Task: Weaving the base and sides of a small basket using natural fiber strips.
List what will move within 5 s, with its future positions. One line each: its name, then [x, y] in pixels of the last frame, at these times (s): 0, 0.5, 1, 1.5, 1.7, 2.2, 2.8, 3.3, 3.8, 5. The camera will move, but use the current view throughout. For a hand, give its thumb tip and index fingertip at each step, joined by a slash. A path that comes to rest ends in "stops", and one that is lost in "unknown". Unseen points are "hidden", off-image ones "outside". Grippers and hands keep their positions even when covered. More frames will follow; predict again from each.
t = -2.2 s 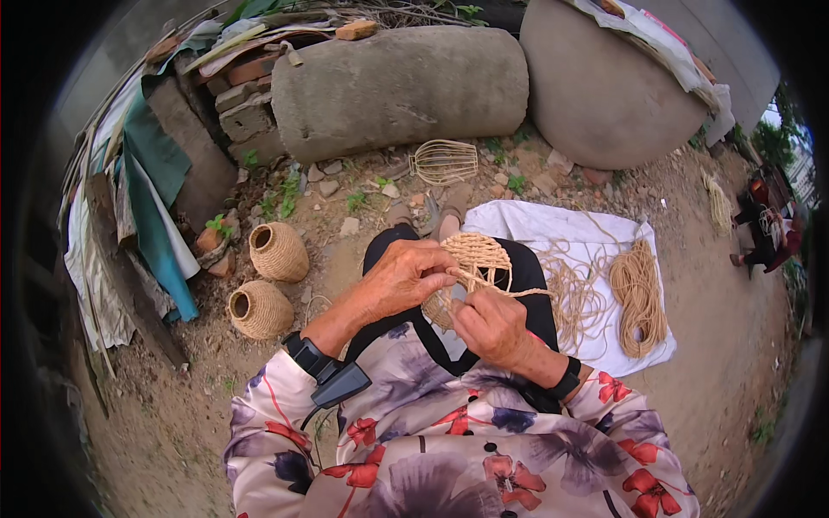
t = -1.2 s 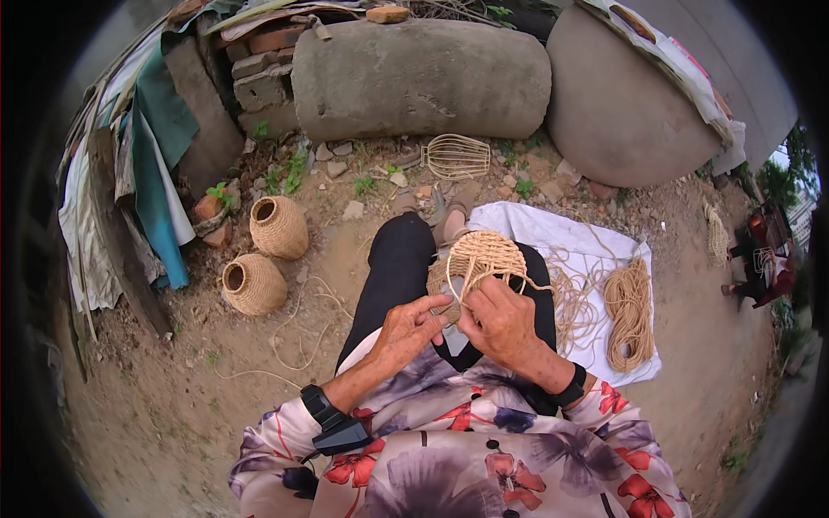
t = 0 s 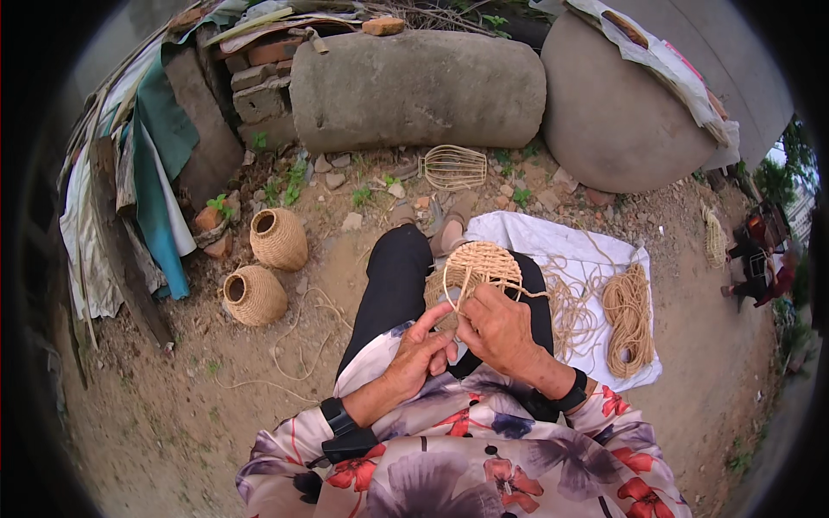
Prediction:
twisted fiber weaving strand: [525, 290] [522, 279] [520, 281] [520, 282] [518, 281] [515, 283] [518, 282] [516, 282] [516, 282] [374, 305]
left hand: [451, 334]/[452, 306] [457, 333]/[455, 316] [454, 328]/[452, 318] [446, 332]/[441, 323] [441, 323]/[438, 314] [437, 325]/[436, 319] [434, 325]/[433, 310] [442, 326]/[438, 313] [437, 324]/[436, 317] [351, 273]/[351, 262]
right hand: [464, 320]/[468, 312] [464, 323]/[469, 315] [472, 321]/[471, 316] [464, 326]/[453, 323] [461, 325]/[451, 324] [462, 325]/[452, 323] [464, 329]/[450, 312] [459, 328]/[450, 323] [459, 325]/[451, 321] [470, 327]/[476, 315]

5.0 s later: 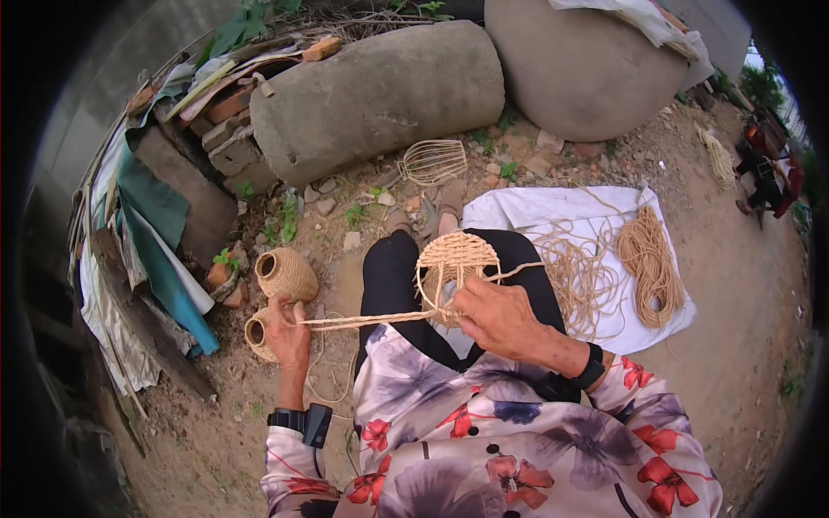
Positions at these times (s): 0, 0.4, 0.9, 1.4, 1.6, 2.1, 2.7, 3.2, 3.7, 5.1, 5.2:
partly woven basket: [456, 271] [462, 268] [451, 282] [453, 276] [455, 275] [457, 274] [460, 272] [463, 275] [461, 275] [470, 262] [471, 258]
twisted fiber weaving strand: [367, 320] [320, 352] [380, 293] [387, 269] [390, 259] [397, 249] [389, 275] [387, 283] [387, 279] [294, 331] [296, 327]
left hand: [341, 295]/[338, 285] [560, 110]/[565, 103] [336, 306]/[334, 303] [440, 312]/[447, 295] [437, 312]/[439, 297] [436, 303]/[423, 303] [442, 305]/[423, 303] [432, 309]/[426, 307] [434, 330]/[432, 306] [179, 377]/[171, 374] [181, 378]/[173, 375]
right hand: [464, 320]/[465, 307] [459, 316]/[463, 310] [444, 256]/[449, 283] [464, 238]/[457, 261] [468, 236]/[459, 255] [481, 241]/[488, 245] [467, 321]/[464, 304] [462, 334]/[462, 305] [453, 335]/[444, 314] [414, 315]/[420, 309] [419, 307]/[423, 302]

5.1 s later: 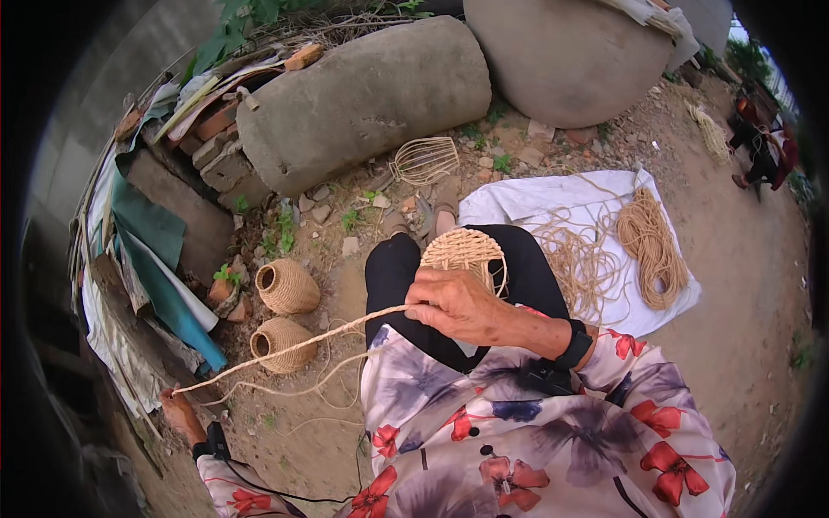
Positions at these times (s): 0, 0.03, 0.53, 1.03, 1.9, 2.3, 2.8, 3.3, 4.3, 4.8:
partly woven basket: [462, 262] [463, 258] [450, 277] [458, 274] [452, 264] [458, 266] [456, 273] [449, 277] [456, 270] [460, 268]
twisted fiber weaving strand: [298, 346] [299, 342] [405, 271] [409, 251] [397, 303] [384, 301] [396, 289] [536, 293] [538, 312] [496, 321]
left hand: [192, 400]/[184, 399] [193, 402]/[185, 400] [401, 318]/[399, 302] [444, 315]/[445, 307] [445, 310]/[446, 301] [445, 310]/[446, 301] [451, 319]/[452, 306] [442, 323]/[438, 307] [469, 319]/[472, 314] [471, 311]/[475, 303]
right hand: [411, 320]/[417, 314] [416, 312]/[420, 306] [462, 255]/[460, 280] [495, 254]/[487, 265] [455, 287]/[457, 280] [457, 298]/[459, 285] [475, 298]/[477, 290] [616, 290]/[610, 278] [647, 306]/[653, 308] [505, 331]/[502, 326]

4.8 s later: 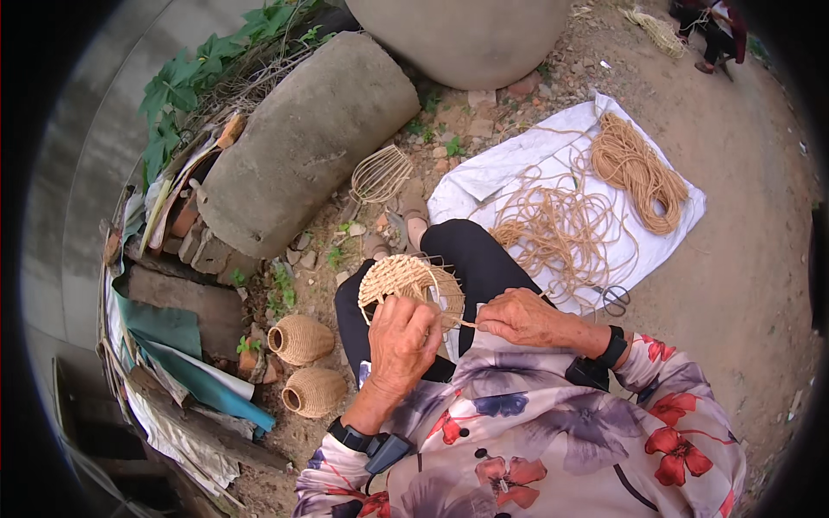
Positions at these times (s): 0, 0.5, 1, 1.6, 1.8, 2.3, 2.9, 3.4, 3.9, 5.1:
partly woven basket: [409, 286] [399, 276] [399, 285] [403, 298] [405, 299] [410, 307] [402, 290] [403, 289] [402, 287] [396, 289]
twisted fiber weaving strand: [466, 324] [528, 293] [530, 292] [463, 253] [536, 239] [450, 223] [439, 298] [434, 309] [434, 307] [466, 261]
left hand: [435, 323]/[433, 317] [432, 308]/[449, 281] [429, 309]/[451, 285] [415, 305]/[416, 287] [398, 297]/[405, 281] [438, 262]/[436, 238] [428, 332]/[415, 315] [435, 325]/[423, 320] [419, 316]/[413, 307] [410, 312]/[414, 259]
right hand: [482, 329]/[480, 323] [451, 320]/[457, 316] [458, 314]/[465, 306] [508, 208]/[513, 202] [640, 165]/[652, 165] [548, 269]/[547, 260] [464, 290]/[461, 280] [445, 297]/[448, 283] [436, 277]/[435, 263] [445, 325]/[434, 309]

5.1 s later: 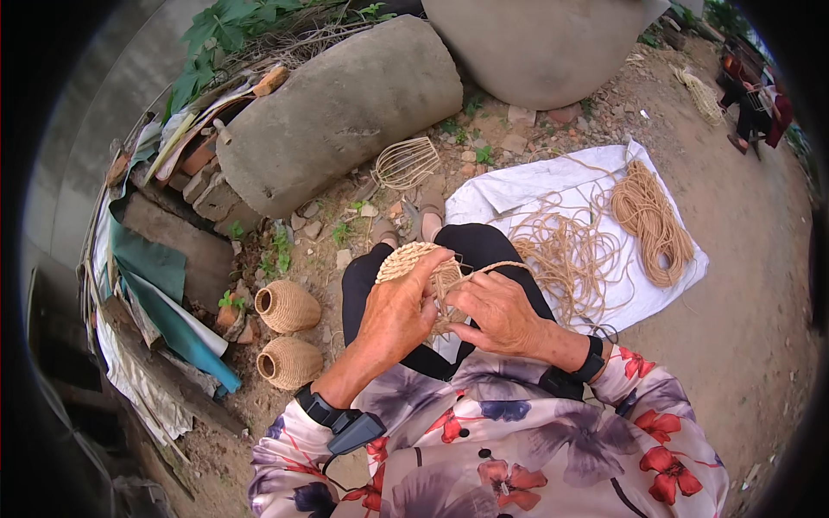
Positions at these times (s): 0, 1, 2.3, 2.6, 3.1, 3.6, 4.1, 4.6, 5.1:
twisted fiber weaving strand: [495, 265] [494, 264] [512, 293] [513, 292] [505, 284] [381, 319] [363, 305] [360, 303] [337, 328]
left hand: [427, 302]/[446, 250] [426, 309]/[428, 298] [413, 266]/[412, 253] [401, 306]/[421, 253] [398, 317]/[392, 265] [350, 326]/[344, 303] [340, 300]/[331, 289] [322, 329]/[311, 319] [261, 357]/[258, 360]
right hand: [458, 323]/[455, 305] [466, 321]/[461, 310] [437, 337]/[431, 319] [440, 333]/[431, 322] [437, 332]/[430, 319] [436, 330]/[424, 317] [443, 328]/[436, 315] stops

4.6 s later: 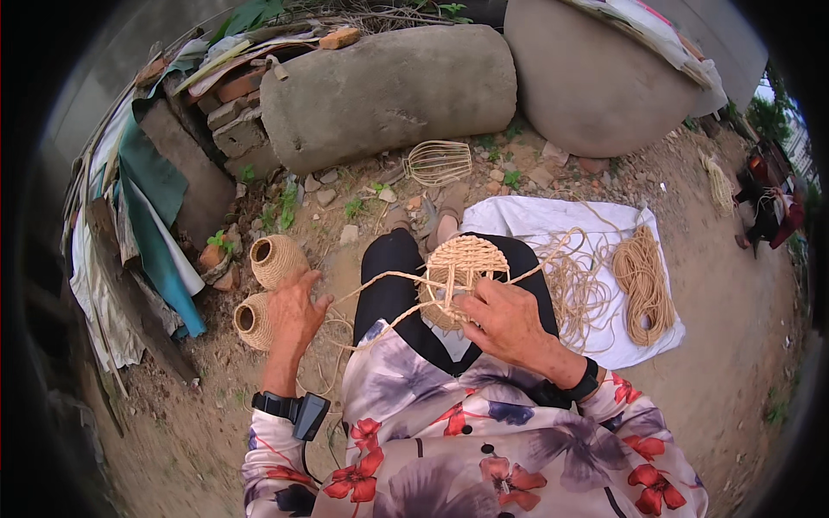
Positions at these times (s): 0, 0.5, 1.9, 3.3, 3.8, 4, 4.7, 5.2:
twisted fiber weaving strand: [376, 278] [334, 299] [347, 351] [434, 295] [323, 262] [295, 311] [388, 368] [317, 372]
left hand: [329, 295]/[319, 281] [247, 308]/[242, 310] [431, 308]/[425, 311] [428, 294]/[435, 278] [211, 233]/[202, 223] [155, 311]/[144, 304] [429, 312]/[430, 305] [438, 304]/[437, 299]
right hand: [467, 324]/[460, 304] [467, 322]/[464, 305] [464, 324]/[463, 293] [445, 309]/[448, 300] [435, 298]/[448, 300] [436, 286]/[446, 289] [429, 361]/[421, 350] [451, 384]/[431, 365]

